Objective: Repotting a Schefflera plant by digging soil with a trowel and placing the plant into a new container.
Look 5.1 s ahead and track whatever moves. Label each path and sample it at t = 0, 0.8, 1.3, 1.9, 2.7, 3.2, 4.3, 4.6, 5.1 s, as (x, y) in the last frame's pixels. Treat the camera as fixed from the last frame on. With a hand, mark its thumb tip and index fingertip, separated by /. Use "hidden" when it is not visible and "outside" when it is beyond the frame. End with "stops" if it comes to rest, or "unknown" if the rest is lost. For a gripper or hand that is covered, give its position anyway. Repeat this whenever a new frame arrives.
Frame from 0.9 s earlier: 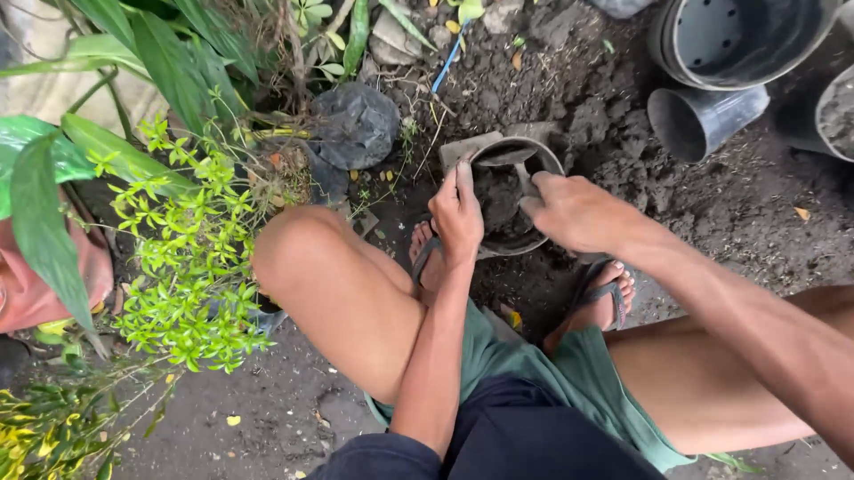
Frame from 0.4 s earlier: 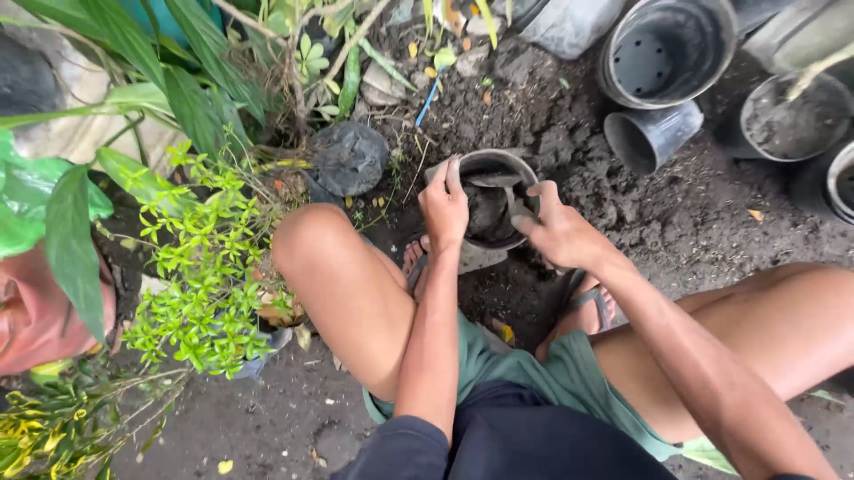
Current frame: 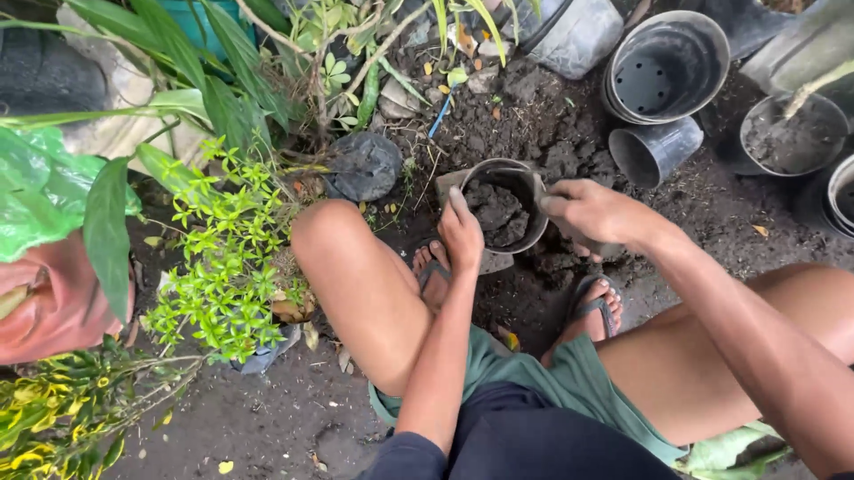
black plastic pot with soil: (502, 207) (499, 205) (503, 216) (535, 220) (490, 214) (479, 191) (491, 214) (590, 226) (732, 220)
metal garden trowel: (542, 200) (498, 187) (563, 199) (528, 205) (535, 193) (479, 154) (572, 219) (593, 226) (593, 226)
left hand: (453, 191)/(459, 184) (462, 183)/(459, 173) (492, 176)/(493, 174) (500, 219)/(493, 195) (449, 218)/(448, 193) (435, 186)/(435, 174) (450, 213)/(449, 211) (541, 212)/(535, 203) (529, 167)/(534, 152)
right hand: (550, 206)/(550, 206) (516, 220)/(516, 207) (568, 226)/(560, 226) (550, 238)/(551, 232) (541, 231)/(539, 222) (499, 185)/(505, 185) (566, 237)/(577, 234) (676, 214)/(614, 192) (730, 261)/(840, 174)

